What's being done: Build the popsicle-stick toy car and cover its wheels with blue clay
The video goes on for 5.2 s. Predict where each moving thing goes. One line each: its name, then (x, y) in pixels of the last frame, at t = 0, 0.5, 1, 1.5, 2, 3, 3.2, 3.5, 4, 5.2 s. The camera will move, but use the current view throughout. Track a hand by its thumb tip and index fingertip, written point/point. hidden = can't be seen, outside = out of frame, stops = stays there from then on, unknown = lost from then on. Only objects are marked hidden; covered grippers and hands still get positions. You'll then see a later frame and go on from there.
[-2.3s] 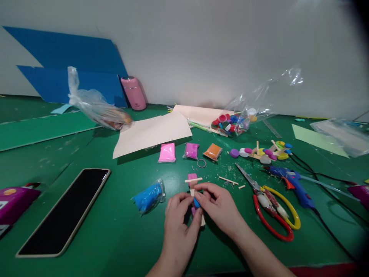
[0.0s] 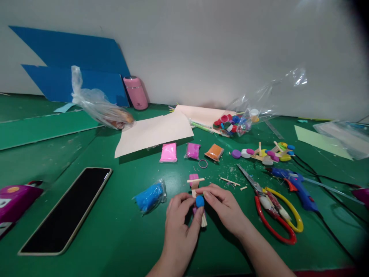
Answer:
popsicle-stick toy car: (198, 199) (197, 199) (197, 200) (197, 201) (197, 201) (200, 190) (200, 190) (200, 190) (201, 189) (206, 184)
left hand: (200, 210)/(200, 202) (200, 209)/(201, 202) (201, 210)/(200, 203) (201, 211)/(200, 202) (182, 208)/(186, 196) (180, 213)/(181, 200) (180, 212)/(180, 199) (180, 211)/(180, 197) (190, 204)/(192, 191) (200, 200)/(210, 186)
right hand: (204, 193)/(194, 191) (204, 192)/(194, 193) (199, 194)/(194, 196) (198, 194)/(196, 190) (199, 233)/(212, 198) (217, 200)/(216, 174) (217, 200)/(216, 174) (216, 198)/(216, 174) (213, 198)/(213, 179) (212, 191)/(207, 179)

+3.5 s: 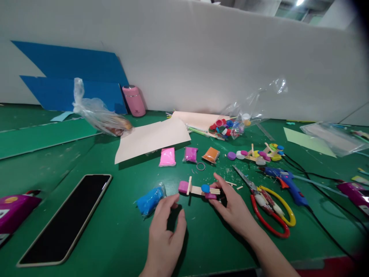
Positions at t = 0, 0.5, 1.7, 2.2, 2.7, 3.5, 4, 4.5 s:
popsicle-stick toy car: (199, 191) (200, 190) (205, 184) stops
left hand: (181, 211)/(181, 198) (190, 204)/(192, 191) (199, 200)/(209, 187) (198, 200)/(207, 186) (198, 201)/(207, 186) (193, 197)/(201, 182) (194, 199)/(204, 186) (195, 199)/(204, 187)
right hand: (214, 198)/(213, 175) (212, 198)/(211, 180) (210, 191)/(205, 180) (209, 190)/(204, 180) (209, 192)/(202, 182) (206, 195)/(204, 175) (207, 191)/(202, 183) (207, 191)/(202, 183)

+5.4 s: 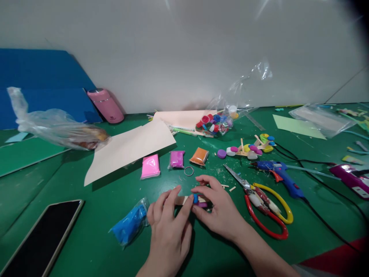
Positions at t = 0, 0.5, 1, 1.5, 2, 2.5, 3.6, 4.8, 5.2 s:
popsicle-stick toy car: (190, 201) (190, 201) (187, 202) (182, 204) (182, 200) stops
plastic bag of blue clay: (130, 223) (130, 223) (130, 223) (130, 223) (133, 227) (158, 255) (169, 252) (176, 261) (176, 268)
left hand: (181, 216)/(193, 198) (179, 215)/(189, 197) (135, 238)/(130, 218) (105, 266)/(104, 246) (133, 238)/(127, 216) (155, 270)/(155, 241) (170, 266)/(165, 244) (174, 276)/(180, 252) outside/(182, 259)
right hand: (196, 207)/(191, 193) (196, 211)/(193, 184) (202, 210)/(199, 194) (197, 210)/(194, 198) (206, 215)/(206, 191) (183, 261)/(172, 257) (184, 254)/(178, 247) (192, 272)/(187, 264) outside/(183, 273)

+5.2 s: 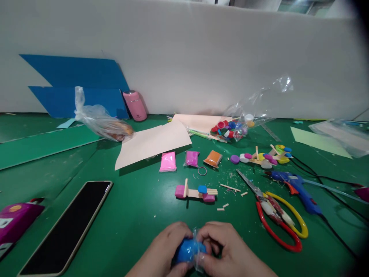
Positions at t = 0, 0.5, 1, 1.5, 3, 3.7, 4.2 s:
plastic bag of blue clay: (190, 251) (185, 253) (185, 245) (190, 245) (190, 238) (174, 229) (139, 200)
small lump of blue clay: hidden hidden hidden hidden (205, 234) (219, 227) (204, 210)
left hand: (190, 263)/(197, 243) (190, 268)/(191, 250) (186, 259)/(190, 245) (181, 254)/(191, 238) (196, 246)/(197, 229) (173, 227)/(174, 220) (141, 199)/(135, 189)
right hand: (200, 264)/(197, 256) (198, 264)/(191, 257) (196, 253)/(194, 240) (195, 255)/(192, 240) (196, 245)/(193, 233) (219, 224)/(219, 227) (210, 208)/(202, 209)

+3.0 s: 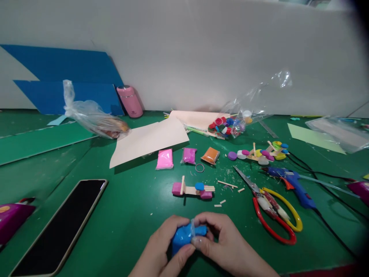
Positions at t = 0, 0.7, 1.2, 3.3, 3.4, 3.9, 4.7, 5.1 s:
plastic bag of blue clay: (186, 236) (169, 228) (134, 199) stops
small lump of blue clay: (201, 231) (215, 224) (201, 207) hidden hidden hidden hidden hidden
left hand: (192, 244)/(193, 227) (169, 225)/(169, 218) (136, 198)/(130, 188) unknown
right hand: (192, 242)/(190, 231) (216, 221)/(215, 224) (206, 206)/(198, 206) unknown

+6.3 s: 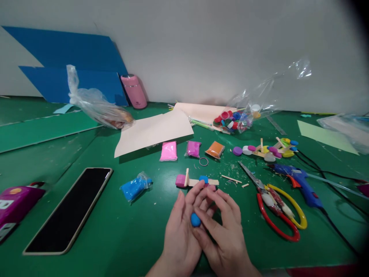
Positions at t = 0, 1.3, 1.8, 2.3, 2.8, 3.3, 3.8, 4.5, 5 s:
small lump of blue clay: (195, 220) (195, 231) (200, 236) (207, 242) (193, 223) (191, 229) (196, 227) (193, 226) (192, 225)
left hand: (183, 191)/(204, 183) (199, 205)/(205, 202) (191, 211)/(211, 201) unknown
right hand: (201, 226)/(195, 208) (198, 242)/(198, 217) (176, 232)/(176, 211) (188, 224)/(192, 192) (207, 224)/(200, 207) (200, 232)/(192, 218) (200, 232)/(193, 218) (201, 230)/(196, 206) (203, 230)/(195, 212)

